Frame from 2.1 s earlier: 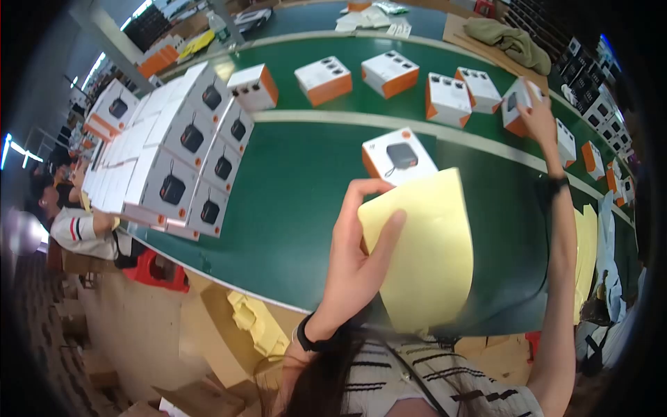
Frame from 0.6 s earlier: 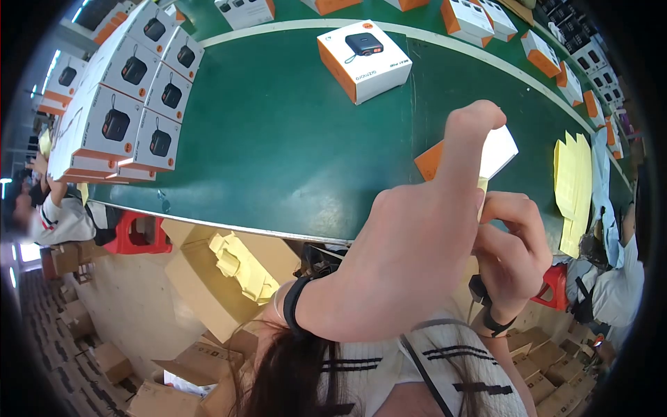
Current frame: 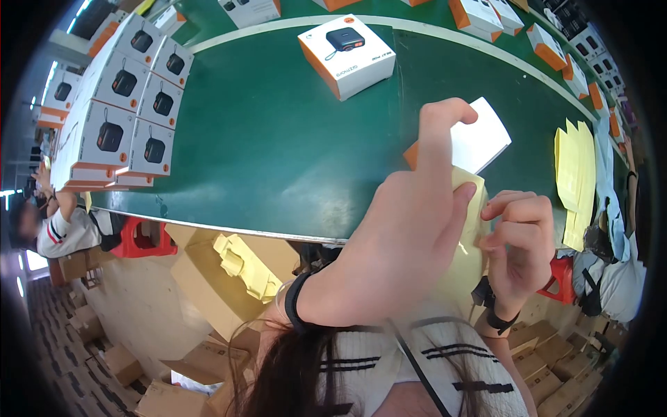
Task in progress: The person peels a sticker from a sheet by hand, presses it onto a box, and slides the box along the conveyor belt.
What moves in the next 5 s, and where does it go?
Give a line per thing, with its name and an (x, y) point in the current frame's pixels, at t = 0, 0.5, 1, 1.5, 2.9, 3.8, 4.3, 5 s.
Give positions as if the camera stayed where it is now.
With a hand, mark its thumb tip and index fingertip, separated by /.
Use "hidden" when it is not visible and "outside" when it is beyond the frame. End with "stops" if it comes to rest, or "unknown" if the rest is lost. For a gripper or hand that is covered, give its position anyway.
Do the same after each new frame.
yellow sticker sheet: (466, 235) (472, 224) (441, 240) (432, 239) (342, 146) (431, 185) (465, 202) (481, 198)
white and orange speaker box: (467, 141) (467, 141) (459, 146) (457, 146) outside hidden hidden hidden
white and orange speaker box: hidden hidden hidden hidden outside (466, 113) stops
left hand: (459, 185)/(456, 110) (459, 193)/(466, 131) (423, 214)/(474, 167) (402, 206)/(466, 166) (314, 108)/(309, 88) (391, 185)/(372, 91) (443, 232)/(461, 176) (443, 212)/(466, 187)
right hand: (475, 235)/(482, 230) (478, 237)/(483, 225) (494, 175)/(506, 166) (499, 183)/(507, 176) outside (419, 227)/(440, 194) (439, 223)/(459, 148) (472, 218)/(488, 190)

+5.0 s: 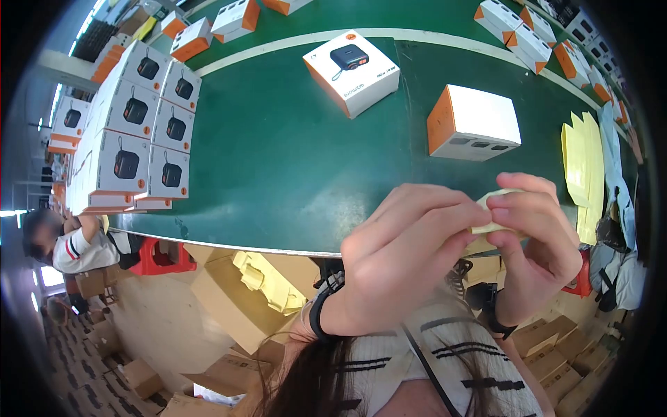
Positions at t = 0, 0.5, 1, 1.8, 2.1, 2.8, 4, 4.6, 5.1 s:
yellow sticker sheet: (488, 217) (493, 216) (495, 215) (502, 206) (502, 212) (508, 228) (505, 239) (511, 238) (519, 230)
left hand: (453, 232)/(472, 209) (464, 230)/(477, 208) (466, 233)/(488, 211) (475, 227)/(498, 206) (474, 234)/(497, 210) (471, 241)/(487, 223) (473, 225)/(487, 203) (479, 214)/(497, 193) (488, 154)/(502, 139)
right hand: (480, 235)/(494, 209) (490, 225)/(502, 220) (487, 231)/(501, 217) (494, 221)/(509, 215) (495, 228)/(512, 225) (491, 247)/(519, 235) (491, 231)/(503, 209) (508, 232)/(517, 209) (550, 217)/(558, 205)

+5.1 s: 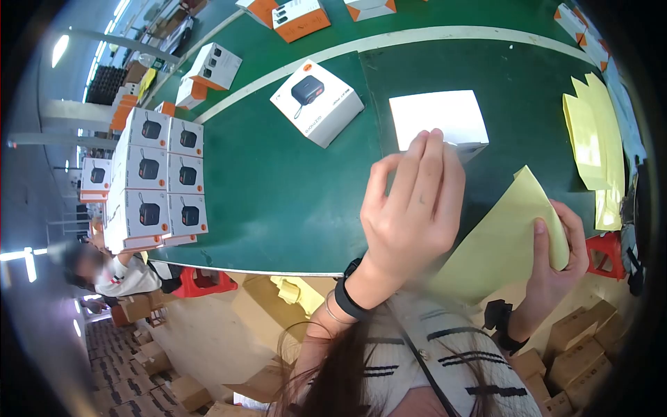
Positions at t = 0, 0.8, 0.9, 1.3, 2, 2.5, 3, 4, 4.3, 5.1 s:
yellow sticker sheet: (500, 240) (529, 231) (534, 225) (506, 170) (356, 11) (359, 17) (417, 237) (341, 289) (347, 265) (347, 254)
white and orange speaker box: (440, 123) (440, 116) (438, 108) (410, 87) (263, 34) (226, 57) stops
white and orange speaker box: (216, 66) (216, 66) (216, 66) (216, 66) (216, 66) (229, 172) (244, 174) stops
white and orange speaker box: hidden outside outside outside outside outside (423, 106) stops
left hand: (435, 167)/(442, 149) (449, 160)/(456, 144) (449, 154)/(457, 136) (406, 167)/(419, 133) (266, 38)/(238, 25) (250, 197)/(232, 143) (406, 247)/(378, 177) (323, 268)/(257, 182) (332, 272)/(240, 184) (333, 242)/(234, 171)
right hand: (540, 221)/(548, 204) (562, 209)/(569, 195) (566, 199)/(572, 183) (469, 130)/(458, 129) outside outside (469, 202)/(468, 176) (404, 307)/(384, 281) (404, 306)/(386, 281) (416, 305)/(402, 265)

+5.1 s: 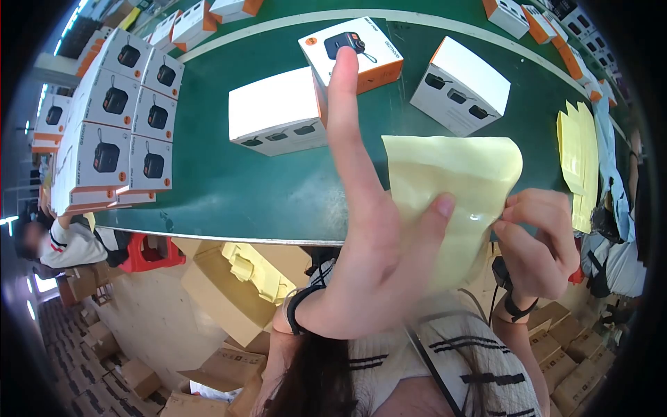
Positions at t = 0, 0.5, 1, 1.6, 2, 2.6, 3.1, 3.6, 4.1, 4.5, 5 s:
yellow sticker sheet: (453, 203) (451, 190) (451, 184) (451, 172) (440, 161) (436, 144) (437, 139) (448, 152) (445, 162) (408, 191) (406, 180)
white and orange speaker box: (462, 87) (462, 87) (462, 87) (462, 87) (462, 87) (462, 87) (462, 87) (462, 87) (462, 87) (460, 81) (451, 76)
left hand: (418, 192)/(332, 62) (413, 183)/(308, 66) (419, 191)/(315, 68) (416, 176)/(317, 54) (414, 159)/(314, 49) (415, 137)/(315, 51) (417, 154)/(317, 46) (403, 147)/(328, 34) (406, 139)/(376, 14) (401, 138)/(445, 64) (400, 138)/(444, 70)
right hand: (493, 265)/(496, 220) (493, 249)/(499, 205) (489, 233)/(502, 201) (502, 238)/(499, 190) (489, 214)/(503, 186) (488, 195)/(500, 160) (473, 212)/(478, 193) (469, 227)/(480, 212) (482, 212)/(480, 199) (476, 124)/(486, 107) (470, 103)/(479, 85)

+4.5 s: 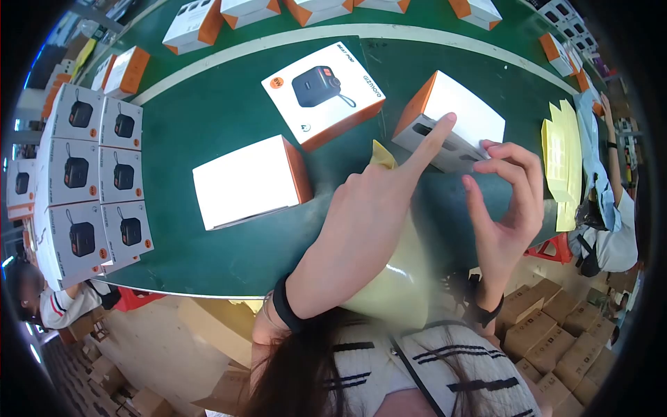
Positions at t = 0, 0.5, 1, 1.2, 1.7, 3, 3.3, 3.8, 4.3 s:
yellow sticker sheet: (398, 266) (396, 254) (401, 250) (402, 243) (445, 228) (365, 331) (362, 336) (363, 311) (377, 314)
white and orange speaker box: (450, 122) (438, 116) (441, 95) (460, 60) (470, 46) (470, 46) (470, 46) (470, 46) hidden
white and orange speaker box: (323, 95) (323, 95) (323, 95) (323, 95) (323, 95) (380, 172) (372, 146) (311, 261) (311, 261)
left hand: (388, 200)/(439, 117) (386, 197)/(436, 119) (396, 190)/(433, 111) (394, 179)/(402, 90) (424, 215)/(420, 134) (358, 322)/(308, 295) (341, 333)/(299, 305) (337, 327)/(269, 289) (351, 336)/(258, 268)
right hand: (469, 182)/(483, 168) (463, 156)/(476, 139) (468, 108)/(466, 78) (492, 30)/(468, 31) outside (398, 202)/(414, 114) (426, 163)/(356, 151) (398, 323)/(393, 325) (399, 331)/(390, 318)

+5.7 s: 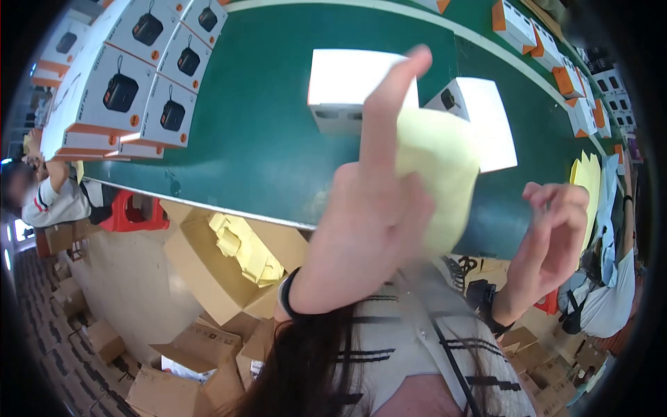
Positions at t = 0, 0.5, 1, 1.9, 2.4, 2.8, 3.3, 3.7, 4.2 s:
yellow sticker sheet: (438, 177) (411, 250) (422, 256) (415, 254) (325, 194) (364, 209) (469, 213) (462, 203) (467, 202)
white and orange speaker box: (354, 90) (354, 90) (354, 90) (354, 90) (354, 90) (458, 114) (489, 142) stops
white and orange speaker box: (477, 120) (467, 135) (463, 151) (471, 140) outside (470, 8) stops
left hand: (407, 192)/(400, 74) (402, 212)/(446, 130) (411, 225)/(470, 170) (416, 213)/(454, 154) (266, 166)/(239, 126) (310, 197)/(292, 155) (436, 235)/(415, 122) (417, 234)/(373, 100) (419, 228)/(380, 94)
right hand: (537, 217)/(546, 202) (467, 171)/(516, 100) (470, 224)/(499, 206) (472, 161)/(480, 140) outside (470, 148)/(443, 76) (455, 254)/(470, 237) (450, 246)/(461, 233) (451, 244)/(459, 234)

